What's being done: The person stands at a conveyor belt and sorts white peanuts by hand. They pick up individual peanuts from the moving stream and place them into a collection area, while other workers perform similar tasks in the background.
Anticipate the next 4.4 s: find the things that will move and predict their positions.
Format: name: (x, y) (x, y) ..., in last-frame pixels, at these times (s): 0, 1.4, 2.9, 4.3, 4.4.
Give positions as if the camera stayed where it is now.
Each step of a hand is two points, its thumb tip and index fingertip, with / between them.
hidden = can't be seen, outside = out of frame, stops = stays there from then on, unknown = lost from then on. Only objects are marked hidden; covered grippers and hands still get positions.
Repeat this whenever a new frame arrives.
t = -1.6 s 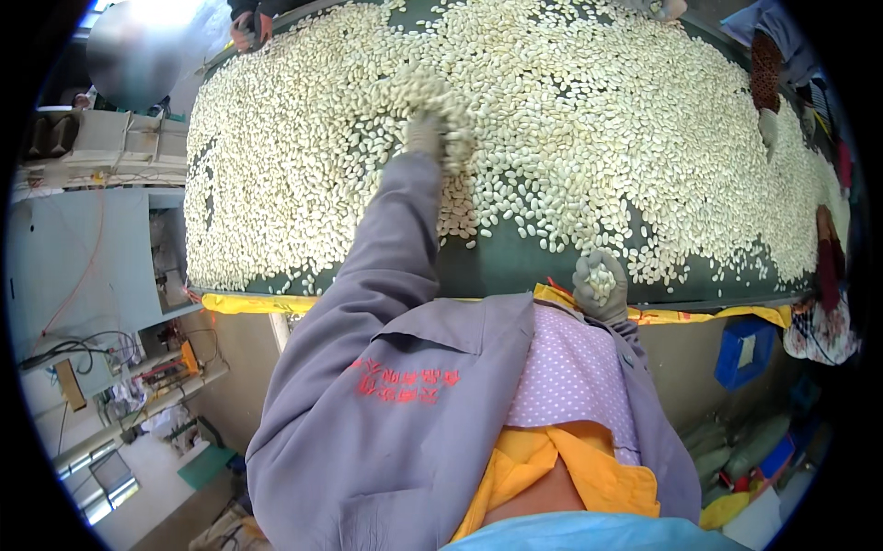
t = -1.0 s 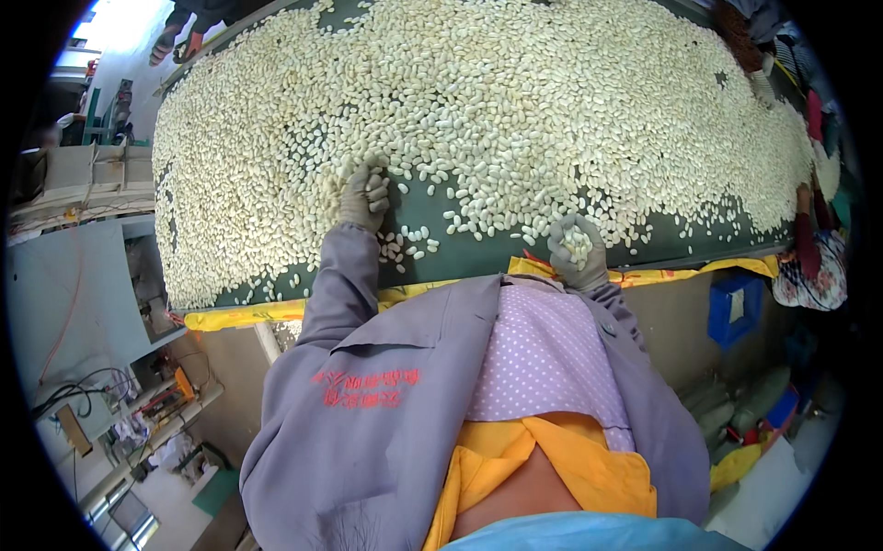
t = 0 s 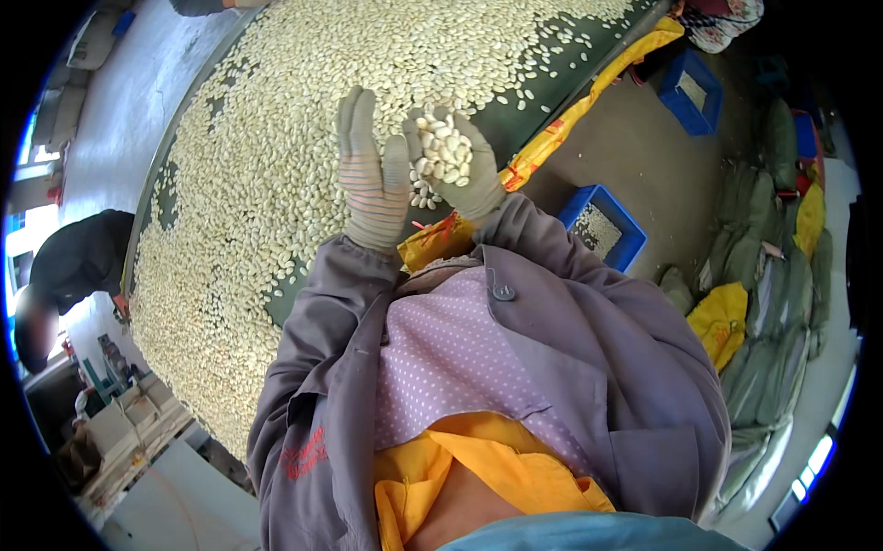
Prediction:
left hand: (396, 138)/(371, 96) (341, 164)/(330, 146) (372, 170)/(361, 158) (435, 196)/(426, 186) (441, 188)/(431, 178)
right hand: (460, 118)/(445, 113) (438, 88)/(432, 91) (405, 32)/(399, 37) (375, 6)/(384, 13) (382, 10)/(388, 13)

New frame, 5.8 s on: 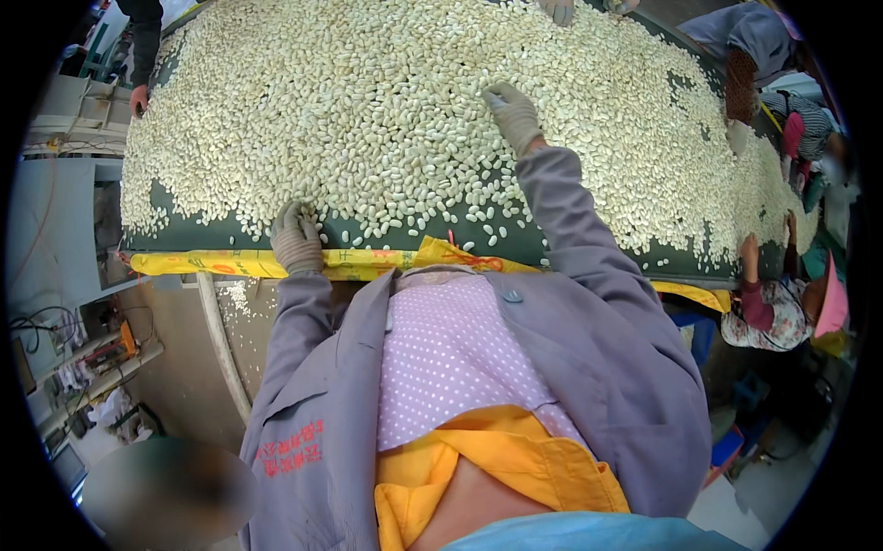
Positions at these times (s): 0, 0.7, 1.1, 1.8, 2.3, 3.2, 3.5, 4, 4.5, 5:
left hand: (303, 219)/(298, 205) (330, 221)/(325, 203) (348, 222)/(343, 203) (378, 223)/(376, 206) (395, 228)/(392, 211) (438, 228)/(437, 207) (450, 229)/(449, 209) (480, 228)/(475, 210) (501, 227)/(496, 209) (514, 227)/(509, 210)
right hand: (491, 95)/(488, 94) (449, 92)/(457, 84) (454, 86)/(452, 93) (432, 60)/(436, 69) (489, 86)/(479, 92) (489, 65)/(488, 64) (571, 70)/(562, 75) (524, 179)/(509, 167) (651, 142)/(651, 129) (605, 215)/(589, 212)

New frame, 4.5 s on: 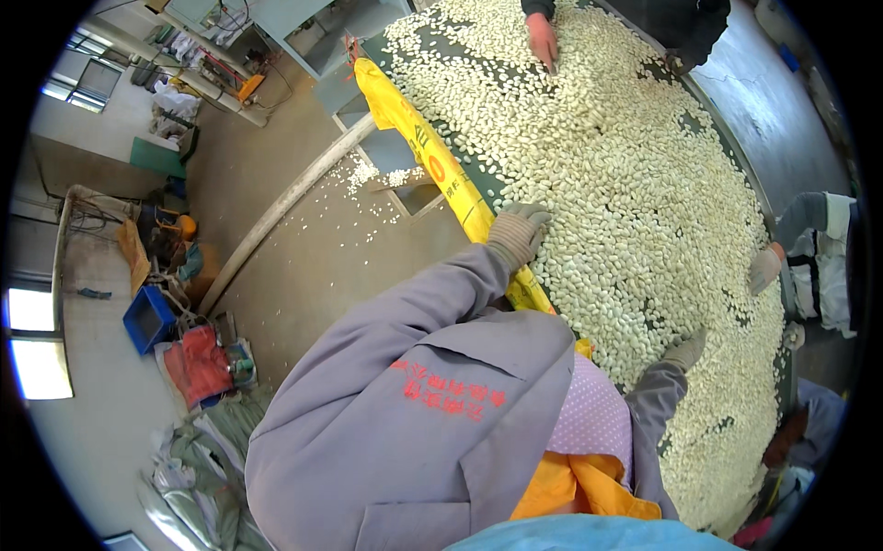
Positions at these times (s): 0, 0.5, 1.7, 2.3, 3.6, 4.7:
left hand: (537, 231)/(548, 218) (544, 245)/(554, 230) (628, 231)/(627, 232) (645, 252)/(638, 239) (658, 243)/(653, 224) (667, 327)/(668, 323)
right hand: (695, 325)/(704, 322) (608, 316)/(601, 304) (657, 416)/(653, 404) (656, 427)/(652, 418) (669, 445)/(665, 437) (671, 463)/(668, 455)

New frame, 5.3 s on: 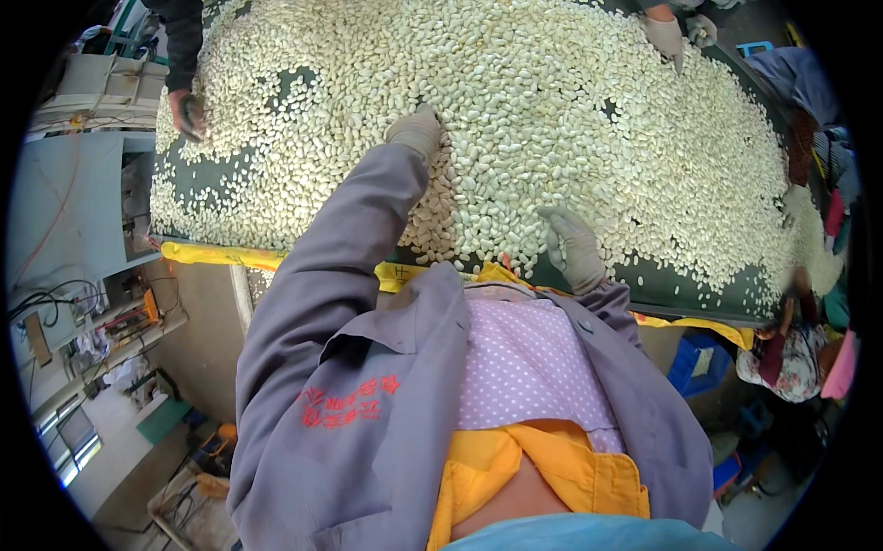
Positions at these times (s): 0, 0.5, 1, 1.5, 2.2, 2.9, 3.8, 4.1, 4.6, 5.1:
small bunch of white peanuts: hidden hidden hidden hidden (631, 232) (664, 259) (692, 299) (699, 300) (710, 301) (718, 302)
left hand: (428, 121)/(422, 116) (441, 67)/(439, 67) (430, 82)/(422, 82) (475, 173)/(474, 161) (573, 206)/(582, 194) (456, 214)/(441, 206) (487, 115)/(462, 103) (643, 166)/(638, 152) (577, 187)/(571, 182) (602, 135)/(586, 121)
right hand: (555, 219)/(544, 216) (577, 219)/(563, 218) (599, 215)/(584, 214) (625, 237)/(611, 231) (628, 219)/(625, 220) (668, 239)/(662, 247) (695, 279)/(691, 299) (703, 279)/(697, 298) (715, 282)/(706, 300) (724, 284)/(715, 300)

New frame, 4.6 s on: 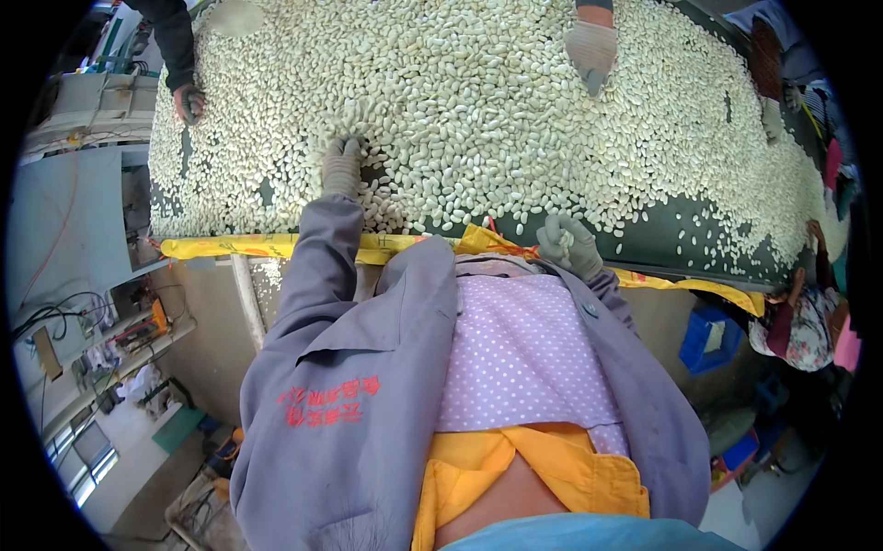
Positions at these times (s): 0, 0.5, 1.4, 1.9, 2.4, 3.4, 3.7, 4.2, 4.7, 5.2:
small bunch of white peanuts: (566, 241) (588, 244) (621, 243) (638, 248) (654, 251) (679, 254) (687, 255) (697, 257) (705, 257) (717, 259)
left hand: (366, 138)/(370, 135) (410, 81)/(396, 74) (411, 89)/(396, 84) (512, 93)/(497, 86) (548, 103)/(534, 99) (585, 87)/(571, 78) (584, 94)/(572, 82) (532, 63)/(528, 60) (667, 148)/(657, 129) (596, 123)/(595, 112)
right hand: (570, 214)/(561, 241) (593, 217)/(583, 241) (622, 219)/(615, 244) (639, 223)/(633, 243) (654, 227)/(649, 247) (680, 234)/(673, 250) (688, 235)/(681, 252) (699, 239)/(692, 256) (706, 239)/(700, 255) (716, 242)/(713, 258)

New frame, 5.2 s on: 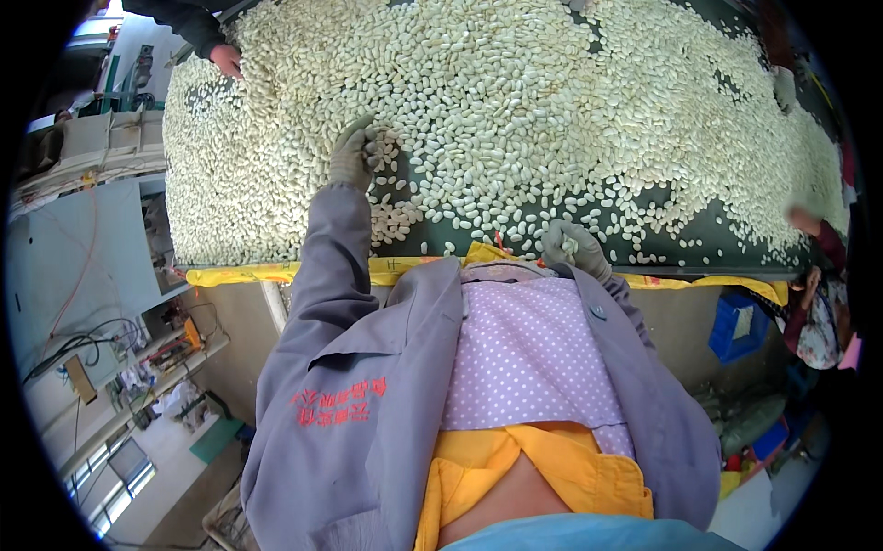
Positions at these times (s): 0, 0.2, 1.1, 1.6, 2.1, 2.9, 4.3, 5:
small bunch of white peanuts: (568, 247) (580, 245) (618, 248) (637, 249) (656, 249) (683, 248) (720, 250) (732, 249)
left hand: (366, 131)/(372, 118) (444, 74)/(438, 67) (532, 103)/(532, 95) (543, 87)/(527, 82) (612, 115)/(617, 109) (532, 102)/(517, 101) (663, 162)/(666, 147) (675, 148)/(662, 140)
right hand: (565, 222)/(561, 246) (577, 221)/(570, 243) (618, 222)/(610, 242) (638, 225)/(626, 244) (658, 225)/(645, 243) (683, 225)/(675, 244) (718, 229)/(714, 245) (733, 229)/(727, 242)

